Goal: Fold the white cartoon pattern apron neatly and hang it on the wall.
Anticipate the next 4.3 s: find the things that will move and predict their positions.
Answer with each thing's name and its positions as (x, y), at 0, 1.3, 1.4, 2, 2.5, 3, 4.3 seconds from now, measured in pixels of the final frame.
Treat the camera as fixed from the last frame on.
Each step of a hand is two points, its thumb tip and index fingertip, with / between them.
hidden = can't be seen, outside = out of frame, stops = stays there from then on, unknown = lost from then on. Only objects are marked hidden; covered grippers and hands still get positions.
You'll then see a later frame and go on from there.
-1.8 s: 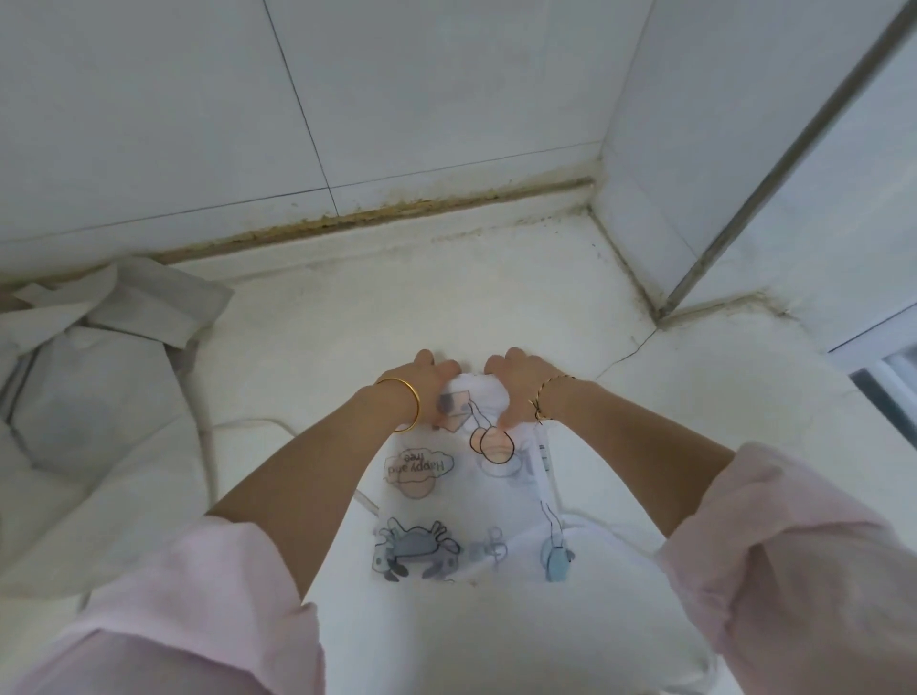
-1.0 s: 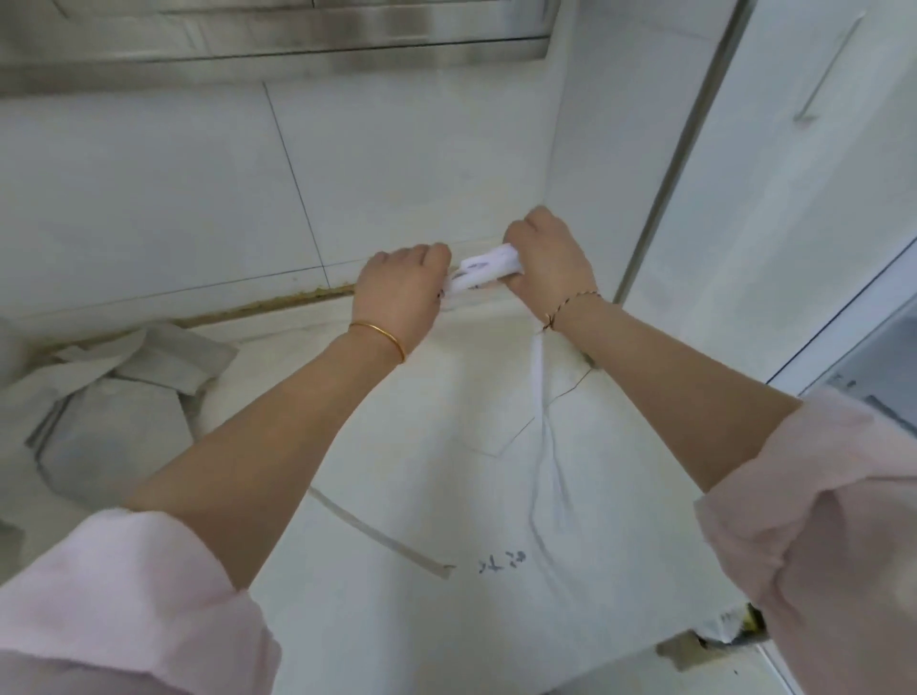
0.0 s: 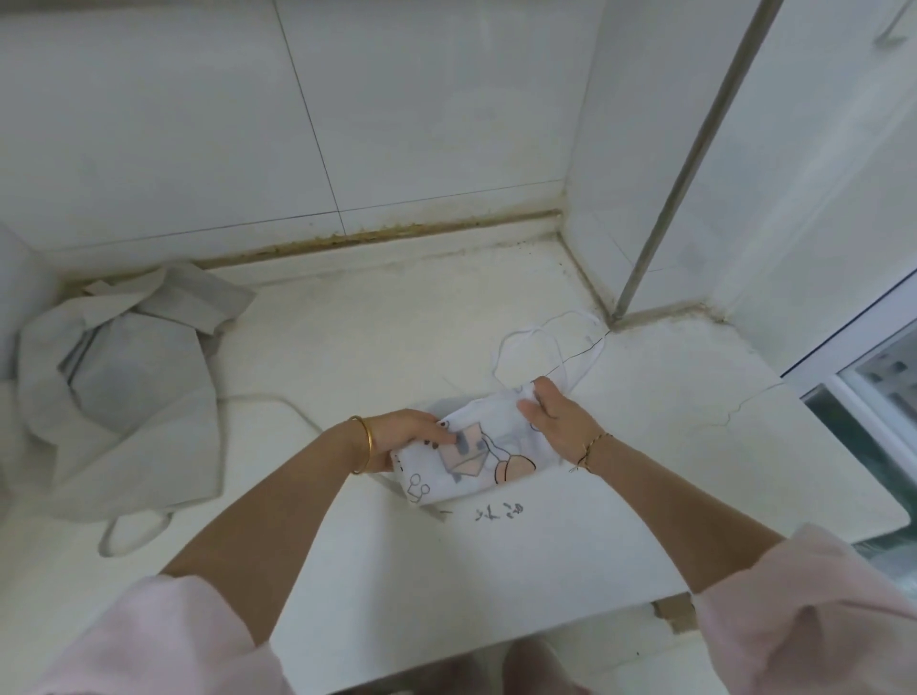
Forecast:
white cartoon pattern apron: (476, 449) (480, 438) (485, 438) (481, 431) (479, 443) (500, 446) (516, 392)
left hand: (458, 439)/(463, 444) (471, 442)/(479, 408) (477, 440)/(483, 405) (442, 474)/(443, 446) (438, 431)/(424, 420) (490, 438)/(476, 418) (498, 348)/(505, 361)
right hand: (523, 402)/(538, 408) (533, 410)/(539, 388) (537, 419)/(527, 401) (536, 444)/(534, 448) (526, 418)/(531, 409) (523, 421)/(530, 414) (637, 363)/(635, 374)

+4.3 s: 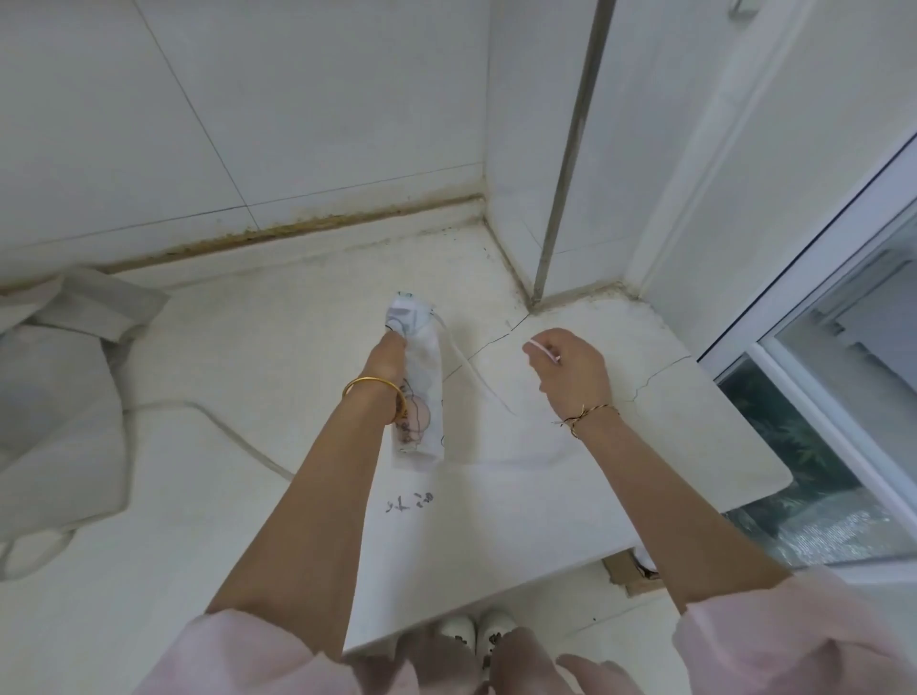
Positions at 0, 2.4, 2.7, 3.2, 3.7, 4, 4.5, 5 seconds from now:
white cartoon pattern apron: (418, 381) (434, 308) (448, 318) (482, 402) (457, 415) (471, 412) (473, 370) (486, 373)
left hand: (400, 338)/(413, 350) (421, 286)/(438, 294) (433, 295)/(438, 304) (467, 344)/(454, 368) (443, 380)/(442, 395) (448, 389)/(447, 404) (458, 351)/(460, 359) (461, 379)/(473, 380)
right hand: (531, 345)/(529, 356) (452, 293)/(448, 302) (435, 299)/(458, 296) (469, 357)/(475, 362) (481, 412)/(480, 388) (480, 401)/(493, 425) (486, 384)/(484, 400) (507, 356)/(503, 363)

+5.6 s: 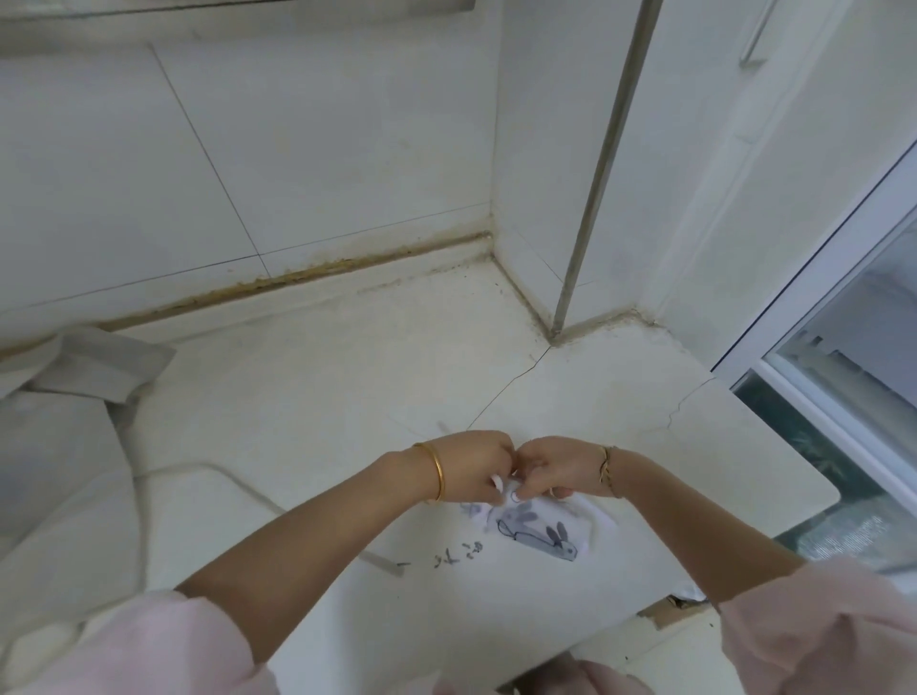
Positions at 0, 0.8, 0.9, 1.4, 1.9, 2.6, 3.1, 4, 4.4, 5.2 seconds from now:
white cartoon pattern apron: (524, 513) (500, 521) (501, 517) (500, 512) (493, 496) (505, 479) stops
left hand: (497, 491)/(485, 487) (528, 482)/(515, 484) (521, 468)/(509, 481) (513, 443)/(511, 466) (499, 439)/(498, 452) (518, 462)/(509, 456) (508, 448)/(490, 457) (462, 451)/(455, 466) (521, 454)/(536, 443) (521, 442)/(511, 456)
right hand: (518, 499)/(528, 485) (530, 441)/(514, 424) (519, 418)/(520, 388) (527, 462)/(517, 449) (507, 458)/(501, 446) (517, 451)/(518, 456) (516, 442)/(510, 461) (545, 469)/(544, 472) (546, 483)/(548, 492) (540, 457)/(527, 440)

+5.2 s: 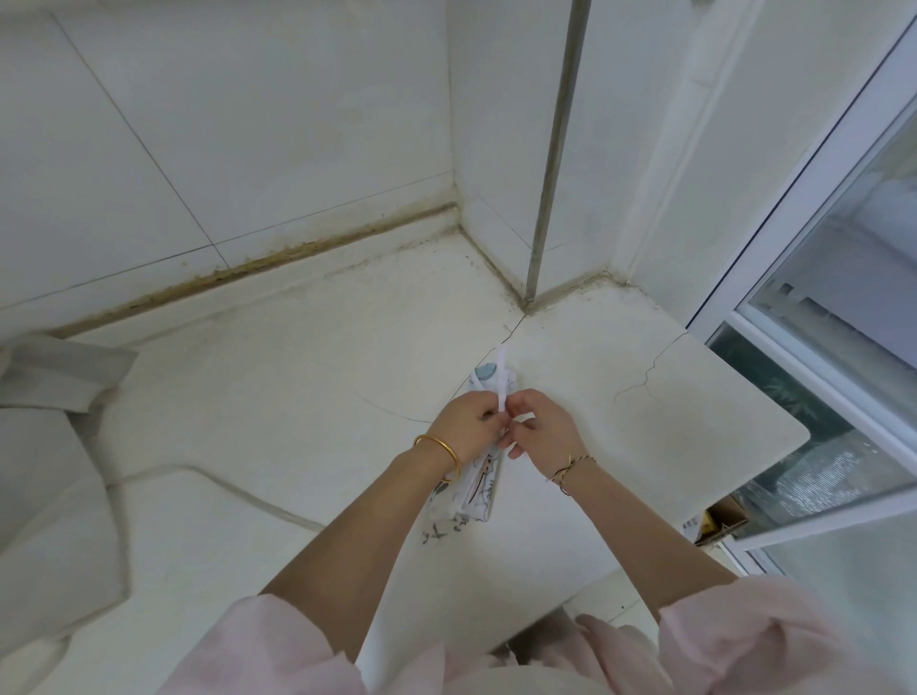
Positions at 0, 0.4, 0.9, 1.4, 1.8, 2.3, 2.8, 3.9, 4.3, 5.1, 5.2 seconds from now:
white cartoon pattern apron: (484, 456) (484, 452) (484, 453) (486, 451) (492, 448) (501, 434) (490, 427) outside outside hidden hidden
left hand: (500, 413)/(490, 428) (498, 408)/(494, 417) (495, 408)/(502, 416) (490, 405)/(480, 414) (491, 420)/(490, 388) (501, 421)/(502, 415) (470, 411)/(468, 409) outside outside unknown
right hand: (520, 426)/(506, 411) (523, 428)/(518, 428) (512, 426)/(508, 417) (497, 422)/(495, 414) (502, 416)/(500, 420) (504, 418)/(501, 417) (534, 422)/(546, 414) outside outside unknown

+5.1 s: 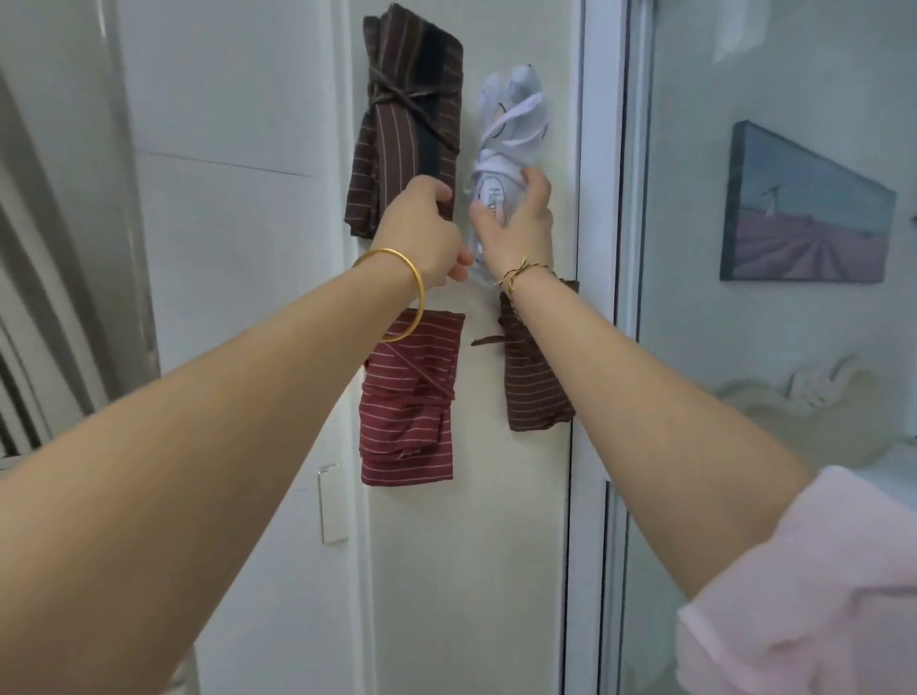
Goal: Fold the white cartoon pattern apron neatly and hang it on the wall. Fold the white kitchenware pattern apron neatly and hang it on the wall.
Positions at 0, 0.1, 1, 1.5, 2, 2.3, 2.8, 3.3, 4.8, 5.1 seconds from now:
white cartoon pattern apron: (504, 169) (497, 167) (492, 228) (466, 290) hidden hidden hidden hidden hidden hidden
left hand: (440, 232)/(446, 185) (435, 236)/(446, 185) (424, 255)/(443, 208) (185, 517)/(216, 467) outside unknown
right hand: (475, 199)/(521, 169) (467, 212)/(509, 175) (487, 275)/(515, 240) (284, 550)/(274, 504) outside outside outside outside outside outside

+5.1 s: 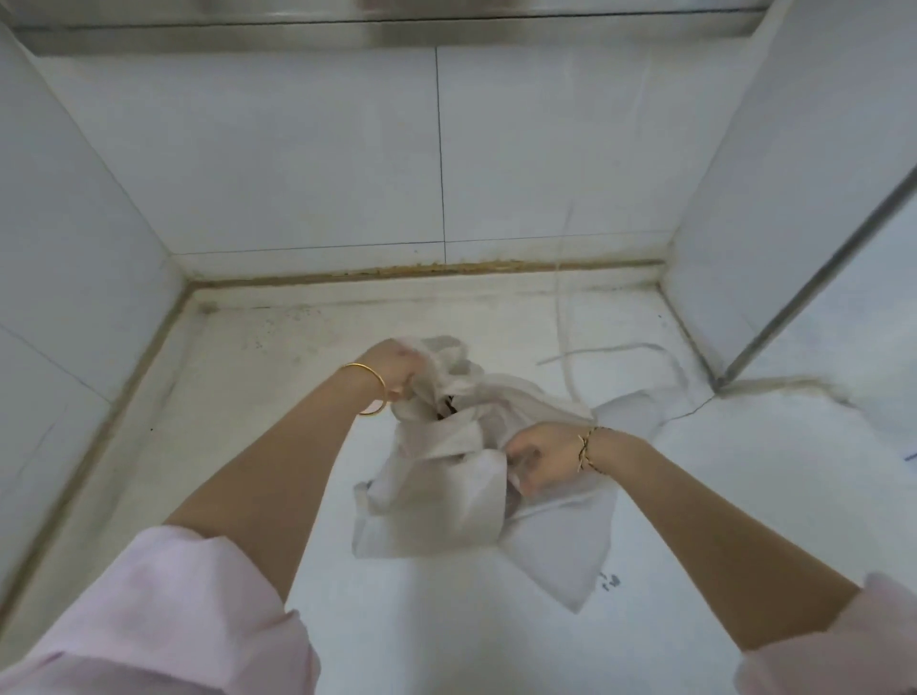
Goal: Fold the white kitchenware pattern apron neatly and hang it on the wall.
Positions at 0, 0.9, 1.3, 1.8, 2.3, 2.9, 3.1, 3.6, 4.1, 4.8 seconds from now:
white kitchenware pattern apron: (487, 466) (469, 441) (464, 384) (487, 343) (490, 368) (465, 318) (457, 335) (498, 383) (534, 402) (526, 465)
left hand: (420, 363)/(421, 372) (402, 359)/(432, 336) (362, 299)/(400, 290) (303, 301)/(309, 284) (511, 304)/(505, 268) (417, 223)/(423, 238) (409, 262)/(407, 255) (368, 204)/(367, 197) (605, 235)/(613, 195) (448, 393)/(432, 393)
right hand: (517, 492)/(497, 475) (497, 456)/(480, 441) (519, 425)/(556, 416) (656, 301)/(651, 294) (532, 265)/(522, 243) (510, 390)/(530, 385) (547, 377)/(539, 375) (723, 273)/(718, 268) (687, 218)/(678, 152) (537, 453)/(559, 456)

